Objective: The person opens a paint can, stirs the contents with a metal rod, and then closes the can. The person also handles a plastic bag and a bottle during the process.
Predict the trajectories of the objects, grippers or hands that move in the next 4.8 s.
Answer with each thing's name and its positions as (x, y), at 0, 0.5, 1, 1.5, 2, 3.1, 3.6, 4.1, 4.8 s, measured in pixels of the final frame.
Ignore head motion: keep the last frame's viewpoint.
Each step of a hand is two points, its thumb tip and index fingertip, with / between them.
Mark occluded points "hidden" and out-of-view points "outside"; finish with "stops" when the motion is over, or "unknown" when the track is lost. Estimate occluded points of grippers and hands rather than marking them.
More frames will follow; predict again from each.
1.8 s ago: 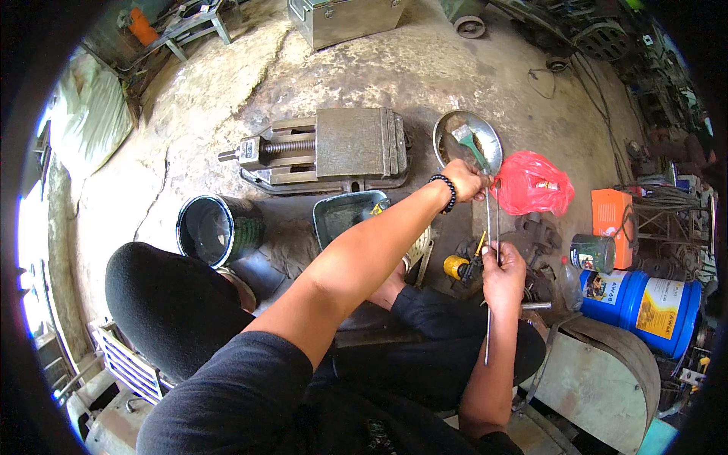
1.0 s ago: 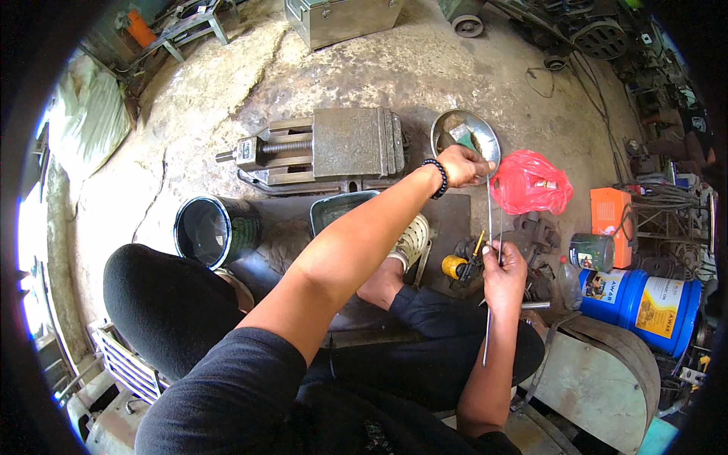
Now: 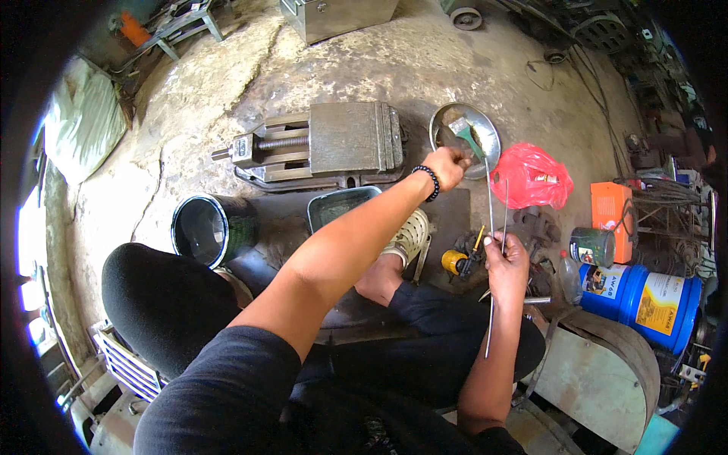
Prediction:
thin metal rod: (493, 257) (510, 263) (517, 252) (502, 252) (500, 277) (222, 216) (216, 229) (186, 230) (190, 223)
flat metal blade: (505, 218) (528, 211) (540, 202) (524, 188) (514, 187) (204, 372) (179, 363) (180, 364) (184, 369)
left hand: (472, 166)/(467, 162) (504, 196)/(503, 191) (480, 224)/(478, 208) (502, 234)/(504, 214) (467, 208)/(459, 166) (199, 381)/(193, 367) (183, 377)/(183, 365) (184, 383)/(182, 371) (188, 387)/(187, 377)
right hand: (487, 238)/(489, 237) (508, 232)/(505, 231) (523, 223)/(523, 205) (497, 223)/(508, 185) (487, 218)/(489, 197) (207, 218)/(213, 225) (213, 226)/(217, 223) (186, 234)/(191, 233) (190, 225)/(198, 224)

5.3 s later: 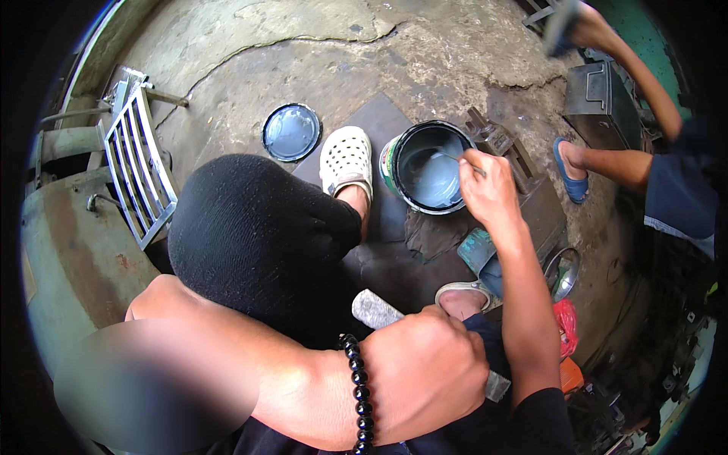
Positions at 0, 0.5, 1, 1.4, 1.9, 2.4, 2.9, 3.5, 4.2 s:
thin metal rod: (464, 164) (466, 170) (463, 167) (457, 171) (454, 168) (457, 160) (460, 174) (449, 163) (473, 169)
right hand: (462, 169)/(459, 177) (458, 166)/(457, 171) (462, 165)/(455, 166) (457, 178)/(450, 180) (455, 178)/(451, 180) (458, 170)/(451, 167) (457, 177)/(453, 176) (457, 167)/(453, 169) (482, 179)/(476, 174)

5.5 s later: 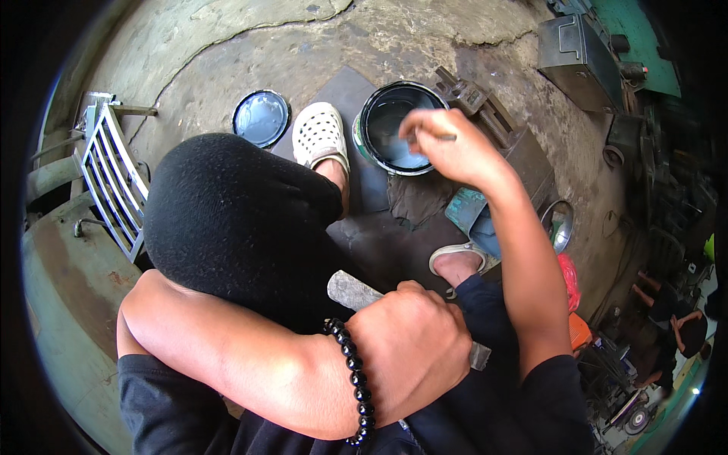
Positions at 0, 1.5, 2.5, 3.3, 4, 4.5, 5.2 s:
thin metal rod: (421, 135) (436, 126) (432, 147) (445, 136) (431, 134) (433, 130) (441, 135)
flat metal blade: (408, 321) (414, 320) (412, 318) (408, 320) (406, 322) (432, 328) (404, 319)
left hand: (429, 346)/(416, 333) (428, 343)/(424, 328) (427, 345)/(416, 332) (429, 346)/(417, 332) (414, 345)/(425, 318) (416, 350)/(431, 312) (410, 340)/(424, 306)
right hand: (428, 129)/(417, 128) (441, 138)/(435, 141) (438, 134)/(432, 139) (442, 142)/(434, 146) (436, 144)/(429, 145) (433, 143)/(424, 140) (444, 144)/(436, 143)

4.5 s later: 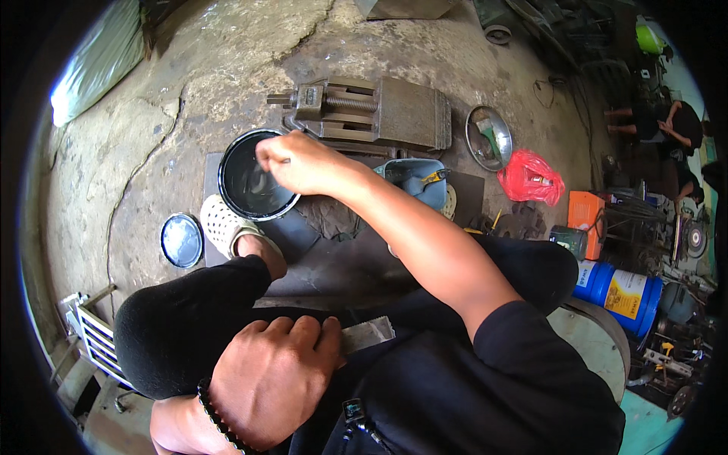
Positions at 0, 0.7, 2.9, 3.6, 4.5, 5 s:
thin metal rod: (268, 165) (281, 161) (331, 164) (372, 175) (354, 198) (340, 189)
flat metal blade: (339, 340) (313, 345) (254, 360) (293, 339) (292, 335) (231, 351)
left hand: (335, 367)/(328, 327) (326, 360)/(327, 323) (331, 349)/(312, 348) (326, 345)/(307, 341) (325, 343)/(308, 336) (313, 340)/(298, 333)
right hand: (275, 175)/(271, 178) (287, 167)/(284, 170) (354, 159)/(351, 156) (416, 166)/(414, 172) (421, 217)/(388, 210) (396, 210)/(368, 203)

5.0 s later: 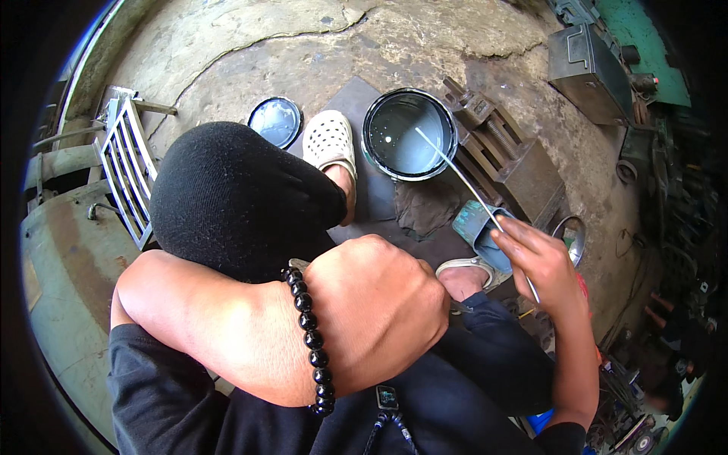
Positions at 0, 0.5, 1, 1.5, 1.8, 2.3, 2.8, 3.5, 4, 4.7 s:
thin metal rod: (482, 205) (481, 192) (478, 225) (480, 225) (488, 221) (473, 231) (485, 221) (492, 215) (498, 214) (495, 209)
flat metal blade: (300, 265) (382, 203) (431, 169) (407, 143) (384, 111) (392, 118) (436, 155) (446, 163) (439, 149) (428, 138)
left hand: (403, 314)/(392, 298) (408, 226)/(403, 217) (423, 170)/(406, 166) (402, 140)/(390, 137) (379, 119)/(367, 114) (381, 125)/(373, 119) (427, 162)/(415, 157) (433, 172)/(423, 163) (424, 158)/(415, 152) (418, 150)/(410, 143)
right hand: (509, 255)/(498, 234) (504, 227)/(499, 213) (484, 264)/(480, 243) (490, 269)/(487, 250) (501, 270)/(497, 250) (482, 281)/(481, 262) (493, 263)/(492, 247) (505, 250)/(505, 234) (518, 248)/(514, 229) (528, 247)/(516, 229)

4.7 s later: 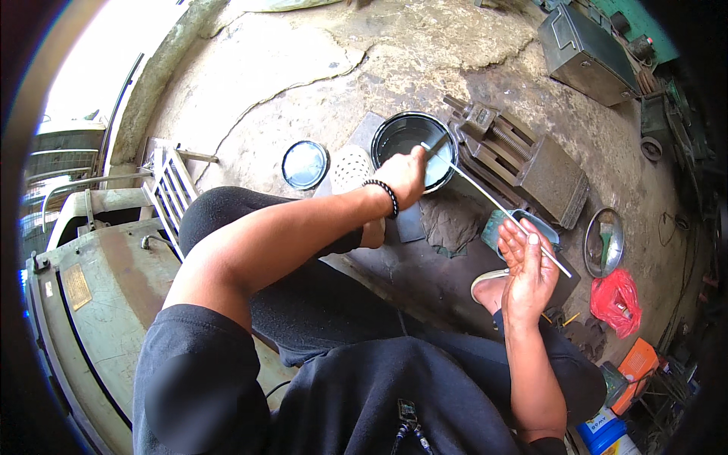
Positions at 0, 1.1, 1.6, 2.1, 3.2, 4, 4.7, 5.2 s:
thin metal rod: (496, 204) (496, 205) (492, 207) (492, 206) (490, 216) (495, 221) (494, 219) (489, 234)
flat metal blade: (430, 154) (422, 157) (432, 164) (434, 160) (400, 127) (364, 138) (349, 55) (288, 156)
left hand: (423, 166)/(416, 161) (419, 168)/(410, 163) (423, 173)/(416, 169) (427, 170)/(418, 169) (395, 132)/(388, 133) (363, 137)/(350, 137) (337, 61)/(333, 61) (295, 166)/(288, 159)
right hand: (535, 235)/(522, 220) (533, 233)/(523, 227) (528, 237)/(519, 230) (521, 239)/(514, 228) (518, 246)/(510, 235) (521, 245)/(511, 236) (521, 246)/(512, 237) (516, 264)/(507, 254)

